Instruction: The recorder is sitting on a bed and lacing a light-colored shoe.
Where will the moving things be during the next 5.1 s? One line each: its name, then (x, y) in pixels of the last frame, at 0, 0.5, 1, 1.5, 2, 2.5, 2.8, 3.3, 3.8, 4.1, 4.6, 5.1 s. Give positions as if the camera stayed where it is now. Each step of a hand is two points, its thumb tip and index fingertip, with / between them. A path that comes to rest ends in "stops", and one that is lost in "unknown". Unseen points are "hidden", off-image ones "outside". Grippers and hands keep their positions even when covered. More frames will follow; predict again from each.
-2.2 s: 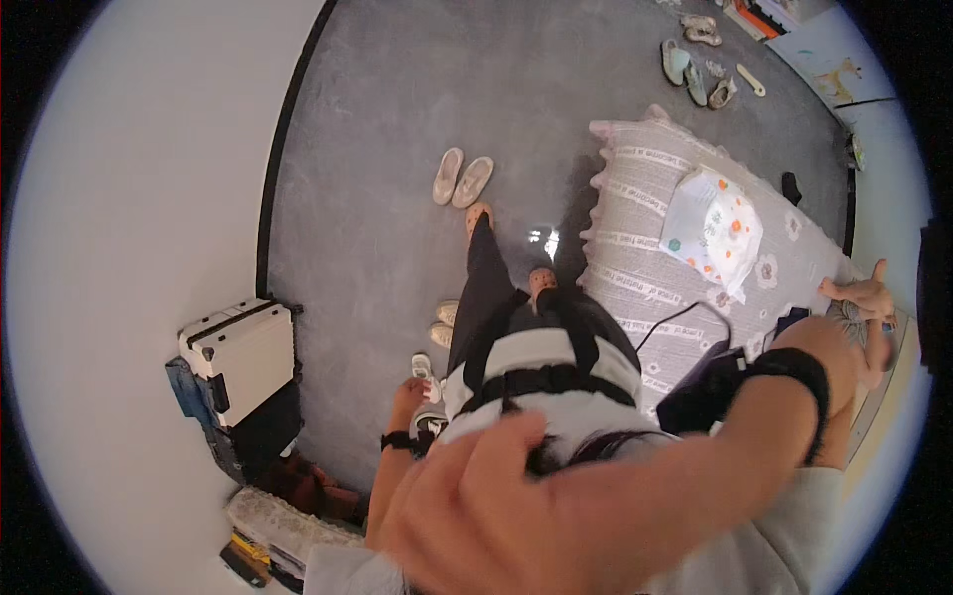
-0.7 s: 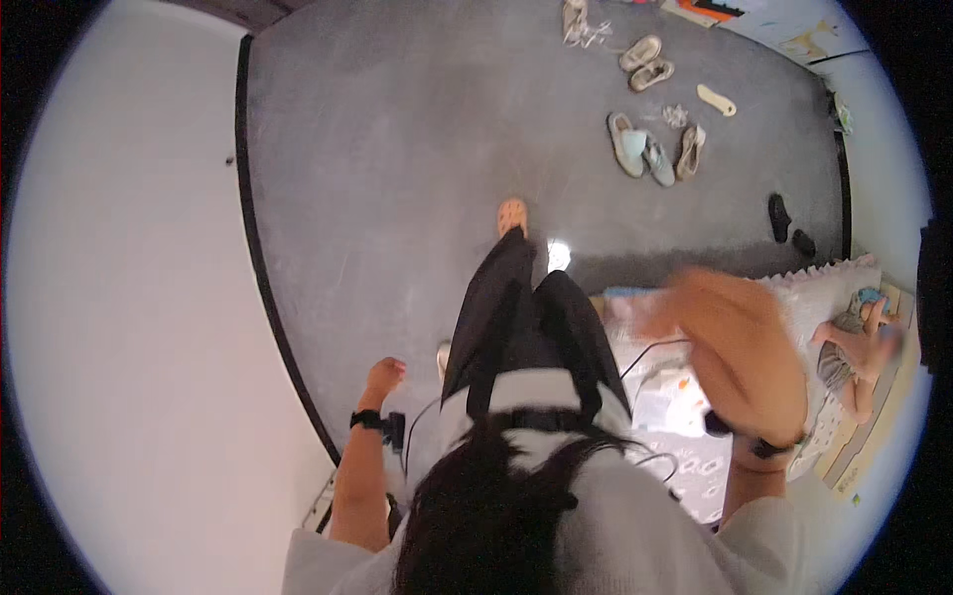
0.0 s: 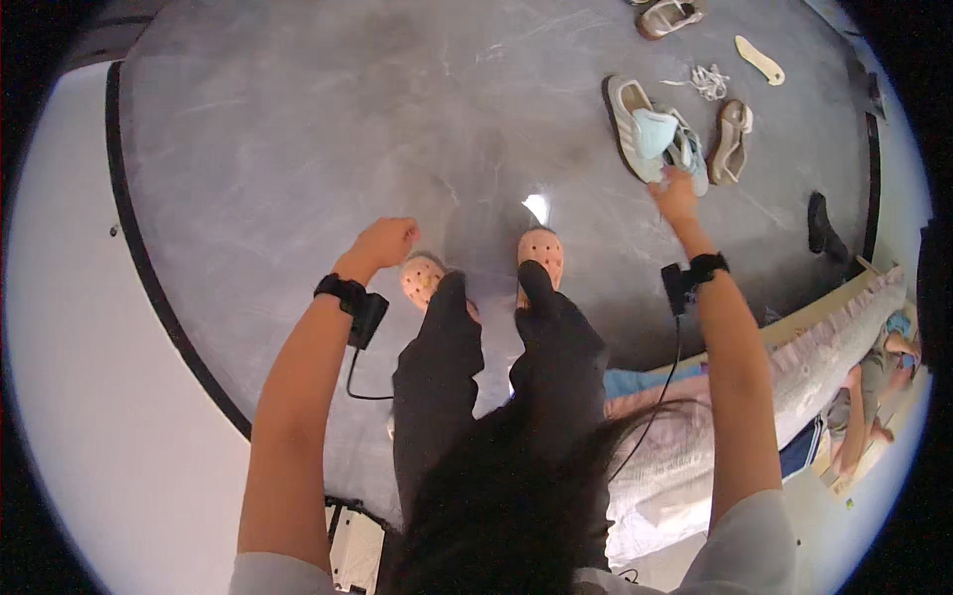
pale mint sneaker: (637, 128) (655, 130) (638, 123) (476, 146) (457, 143) (470, 151) (470, 154) (470, 156) (478, 152) (487, 156) (508, 194) (484, 240)
pale mint sneaker: (688, 152) (610, 136) (513, 128) (414, 131) (385, 156) (392, 158) (392, 158) (392, 158) (394, 156) (397, 161) (357, 216) (338, 282)
pale blue shoelace: hidden hidden hidden hidden (412, 167) (406, 169) (307, 190) (216, 283) (398, 206) hidden hidden hidden
left hand: (409, 233)/(411, 232) (317, 156)/(317, 153) (360, 188)/(362, 186) (372, 183)/(376, 180) (396, 178)/(382, 159) (376, 174)/(374, 162) (260, 181)/(269, 177) (205, 282)/(204, 273) (416, 181)/(403, 198) (409, 197)/(401, 213) (350, 230)/(348, 250) (325, 305)/(320, 311)
right hand: (649, 184)/(664, 169) (683, 117)/(681, 123) (658, 113)/(669, 113) (462, 178)/(447, 175) (459, 178)/(445, 177) (485, 171)/(458, 163) (485, 170)/(464, 156) (481, 169)/(477, 147) (492, 184)/(501, 139) (499, 191)/(510, 164) (535, 206)/(537, 193) (505, 248)/(516, 245)

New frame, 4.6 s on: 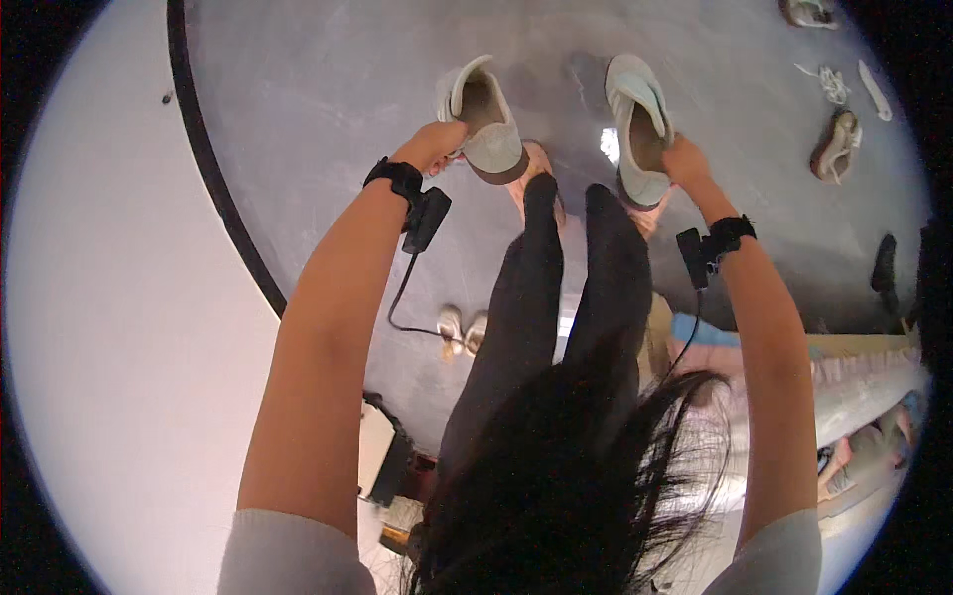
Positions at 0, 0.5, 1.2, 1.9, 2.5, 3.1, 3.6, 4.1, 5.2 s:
pale mint sneaker: (639, 131) (612, 170) (608, 276) (627, 371) (533, 424) (555, 397) (555, 403) (569, 404) (566, 420)
pale mint sneaker: (479, 119) (444, 189) (461, 337) (499, 392) (525, 376) (520, 319) stops
pale blue shoelace: hidden hidden hidden hidden hidden hidden (522, 497) (545, 496) hidden
left hand: (466, 133)/(459, 154) (423, 211)/(414, 217) (462, 354)/(456, 357) (495, 404)/(491, 403) (519, 401)/(521, 394) (535, 358)/(535, 354) (513, 500)/(517, 496) (528, 502)/(531, 496) (559, 467)/(556, 460)
right hand: (665, 153)/(668, 139) (632, 190)/(640, 188) (623, 301)/(633, 284) (653, 409)/(656, 397) (552, 442)/(554, 435) (572, 421)/(570, 410) (571, 414)/(571, 407) (588, 415)/(584, 407) (585, 428)/(584, 422)

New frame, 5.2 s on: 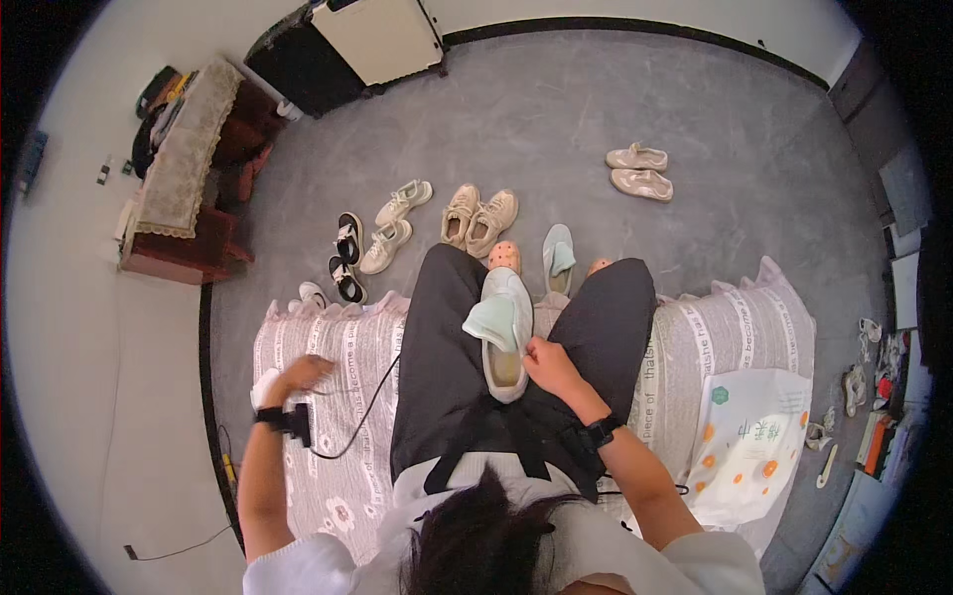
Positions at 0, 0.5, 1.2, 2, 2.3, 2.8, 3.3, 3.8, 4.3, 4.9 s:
pale blue shoelace: hidden hidden hidden (305, 389) (385, 410) (454, 410) (484, 381) (537, 403) (552, 386) (555, 363)
pale blue shoelace: hidden hidden hidden hidden hidden (379, 404) (369, 393) (370, 443) (404, 414) (400, 376)
left hand: (333, 375)/(341, 365) (376, 389)/(371, 389) (322, 393)/(316, 401) (277, 380)/(287, 384) (380, 417)/(380, 417) (369, 384)/(364, 393) (282, 383)/(284, 384) (250, 439)/(248, 433) (279, 402)/(277, 399) (481, 382)/(478, 369)
right hand: (532, 357)/(538, 352) (531, 372)/(530, 359) (544, 357)/(534, 351) (448, 356)/(436, 336) (400, 424)/(397, 407) (511, 396)/(516, 393) (587, 372)/(585, 353) (701, 342)/(699, 327) (728, 345)/(729, 335) (506, 388)/(507, 374)

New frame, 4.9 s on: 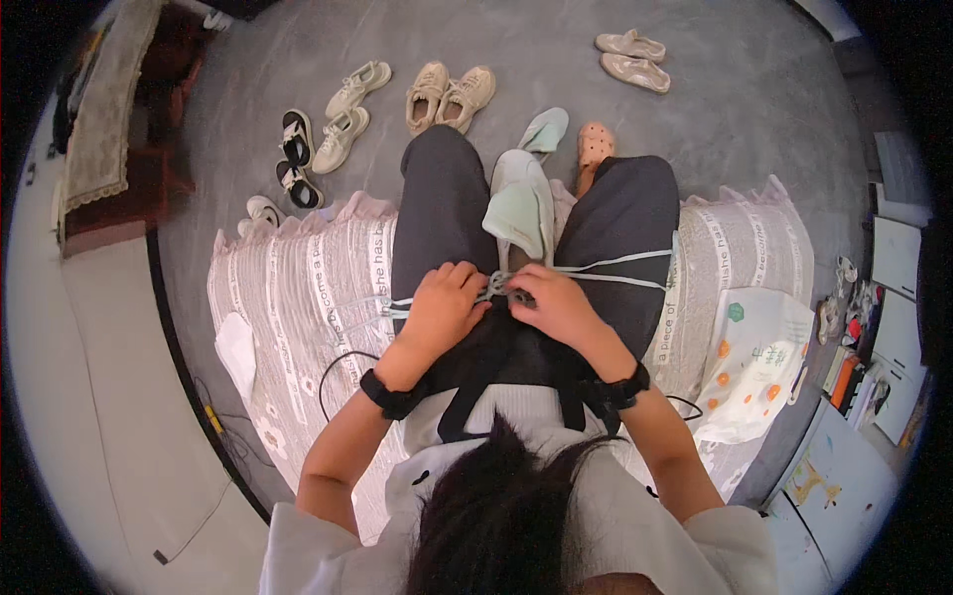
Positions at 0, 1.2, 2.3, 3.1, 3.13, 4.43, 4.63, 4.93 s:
pale blue shoelace: (573, 272) (555, 264) (611, 247) (612, 264) (603, 265) (572, 274) (600, 251) (665, 226)
pale blue shoelace: (384, 308) (399, 284) (425, 234) (370, 297) (370, 297) (309, 313) stops
left hand: (486, 301)/(481, 285) (512, 295)/(512, 280) (345, 231)/(349, 231) (177, 320)/(180, 323) (172, 327)/(176, 331) (254, 328)/(241, 328) (331, 295)/(316, 271) (505, 251)/(525, 205)
right hand: (517, 304)/(514, 287) (569, 265)/(578, 258) (672, 255)/(668, 258) (683, 272)/(679, 273) (687, 270)/(683, 271) (652, 278)/(649, 269) (694, 254)/(692, 241) (832, 362)/(838, 344)

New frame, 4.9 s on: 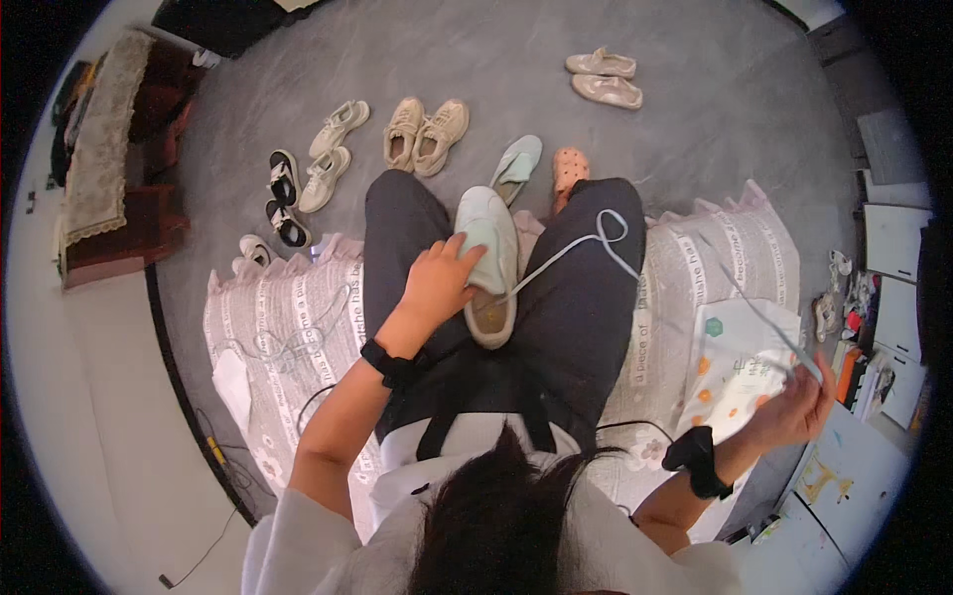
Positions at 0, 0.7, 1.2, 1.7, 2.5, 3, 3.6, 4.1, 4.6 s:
pale mint sneaker: (487, 263) (474, 254) (488, 252) (490, 254) (495, 251) (489, 244) (460, 287) (443, 306) (437, 297)
pale blue shoelace: (625, 253) (562, 263) (586, 254) (588, 263) (586, 265) (590, 250) (606, 314) hidden hidden
left hand: (472, 288)/(487, 242) (506, 288)/(502, 273) (494, 282)/(488, 242) (515, 284)/(507, 257) (495, 300)/(479, 290) (485, 273)/(476, 248) (453, 290)/(444, 271) (434, 318)/(427, 305) (439, 326)/(435, 313)
right hand: (813, 377)/(819, 358) (562, 274)/(556, 263) (499, 299)/(512, 252) (515, 289)/(523, 260) (497, 290)/(516, 251) (495, 275)/(513, 247) (485, 304)/(487, 274) (488, 366)/(486, 341) (467, 348)/(466, 335)

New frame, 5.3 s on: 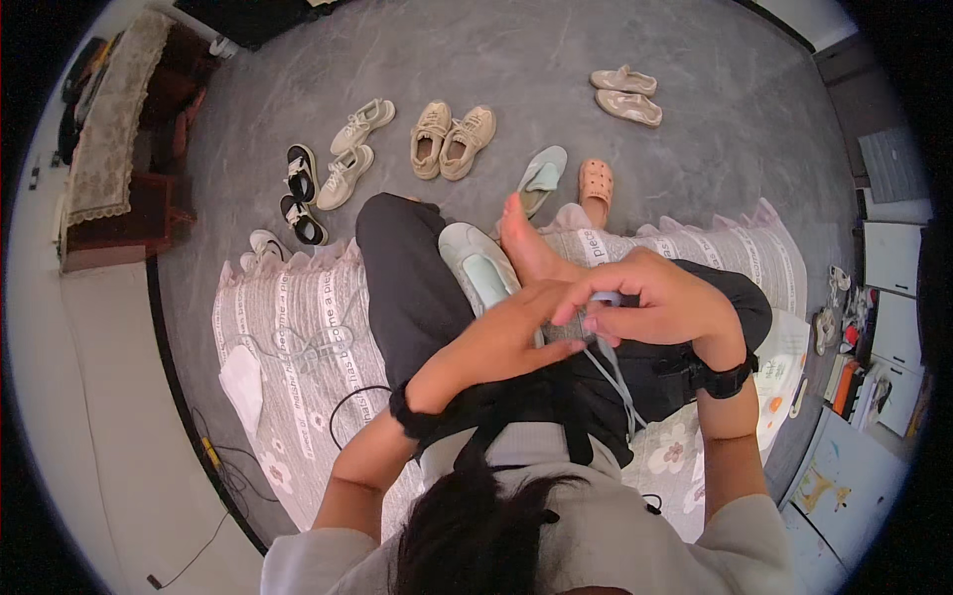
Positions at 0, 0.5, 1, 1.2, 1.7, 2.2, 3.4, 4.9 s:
pale blue shoelace: (610, 372) (532, 279) (406, 321) (342, 278) (325, 326) (406, 305) (509, 307) (402, 312)
left hand: (568, 340)/(572, 294) (384, 304)/(381, 309) (155, 459)/(156, 445) (143, 385)/(144, 388) (162, 424)/(161, 425) (393, 351)/(398, 341) (225, 340)/(237, 368) (172, 433)/(164, 428)
right hand: (597, 321)/(573, 320) (697, 273)/(687, 249) (660, 219)/(641, 211) (641, 166)/(633, 175) (575, 185)/(577, 201) (498, 309)/(492, 288) (781, 258)/(778, 280) (629, 201)/(633, 220)

